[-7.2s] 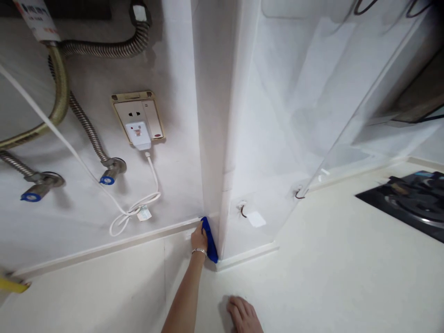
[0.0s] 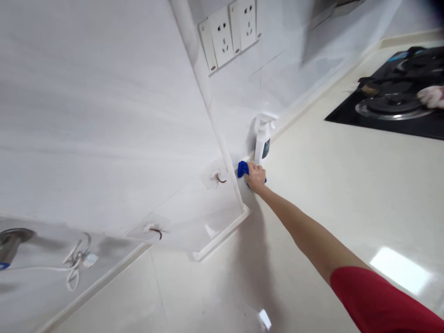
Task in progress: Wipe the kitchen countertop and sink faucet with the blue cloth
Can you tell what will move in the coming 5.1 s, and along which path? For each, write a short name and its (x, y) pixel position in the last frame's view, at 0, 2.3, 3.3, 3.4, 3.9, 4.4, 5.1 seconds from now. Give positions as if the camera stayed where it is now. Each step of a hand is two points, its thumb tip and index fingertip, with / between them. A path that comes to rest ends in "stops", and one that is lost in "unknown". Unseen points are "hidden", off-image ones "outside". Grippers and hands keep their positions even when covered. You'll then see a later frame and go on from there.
blue cloth: (245, 170) (395, 261) (244, 326) outside outside outside (416, 302)
right hand: (246, 174)/(246, 165) (376, 274)/(374, 253) outside/(232, 326) outside outside/(368, 318) outside (414, 313)/(407, 293)

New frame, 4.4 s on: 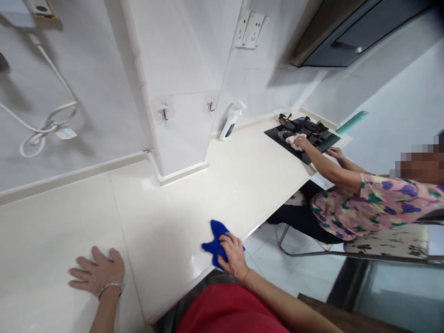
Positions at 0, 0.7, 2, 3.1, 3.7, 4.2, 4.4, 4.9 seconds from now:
blue cloth: (220, 245) (265, 210) (239, 232) (202, 265) (188, 284) (149, 319) (154, 310) (169, 297)
left hand: (111, 249)/(96, 249) (113, 247)/(96, 248) (112, 249)/(96, 249) (112, 252)/(96, 250) (114, 254)/(97, 251) (114, 255)/(97, 252) (114, 255)/(97, 252) (106, 301)/(92, 292)
right hand: (223, 254)/(218, 244) (263, 213)/(263, 208) (242, 241)/(234, 235) (208, 277)/(199, 266) (196, 304)/(183, 300) (159, 332)/outside (164, 323)/(154, 329) (182, 313)/(166, 315)

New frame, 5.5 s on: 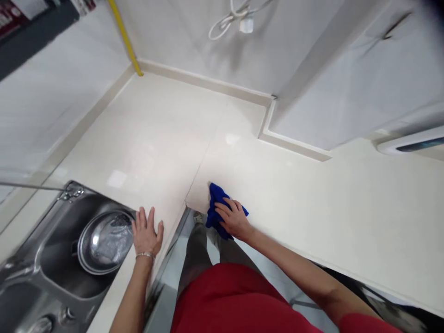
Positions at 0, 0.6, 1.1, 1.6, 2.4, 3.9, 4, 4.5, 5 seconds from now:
blue cloth: (221, 209) (231, 190) (168, 209) (162, 207) (163, 207) (140, 255) (142, 256) (173, 199) (145, 262)
left hand: (162, 221)/(153, 208) (162, 223)/(154, 210) (155, 237)/(155, 224) (186, 323)/(200, 297) unknown
right hand: (221, 219)/(214, 209) (227, 188)/(233, 180) (160, 219)/(162, 204) (157, 217)/(156, 203) (157, 215)/(156, 203) (138, 275)/(129, 257) (142, 274)/(132, 258) (169, 207)/(168, 195) (144, 280)/(136, 262)

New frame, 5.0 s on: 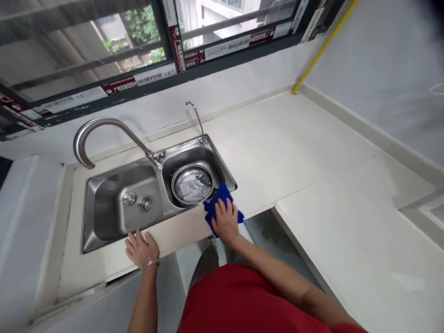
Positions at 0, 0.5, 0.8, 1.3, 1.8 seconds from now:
blue cloth: (221, 208) (217, 214) (242, 201) (241, 200) (207, 217)
right hand: (212, 218)/(215, 203) (217, 225)/(211, 213) (241, 210)/(237, 197) (242, 212)/(236, 198) (206, 230)/(201, 215)

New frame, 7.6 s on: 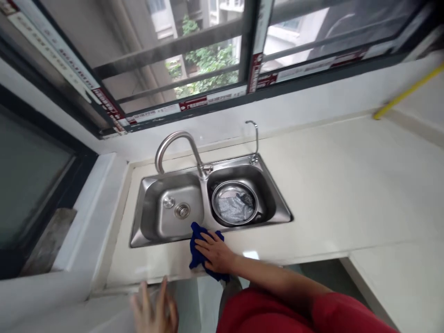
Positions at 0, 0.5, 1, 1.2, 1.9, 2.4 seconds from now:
blue cloth: (203, 248) (277, 231) (306, 205) (304, 201) (273, 169) (262, 154)
left hand: (174, 286)/(164, 270) (177, 245)/(168, 238) (176, 243)/(167, 240) (178, 242)/(166, 241) stops
right hand: (204, 264)/(194, 247) (277, 238)/(269, 221) (301, 208)/(300, 195) (296, 202)/(297, 188) (268, 171)/(267, 162) (260, 155)/(256, 149)

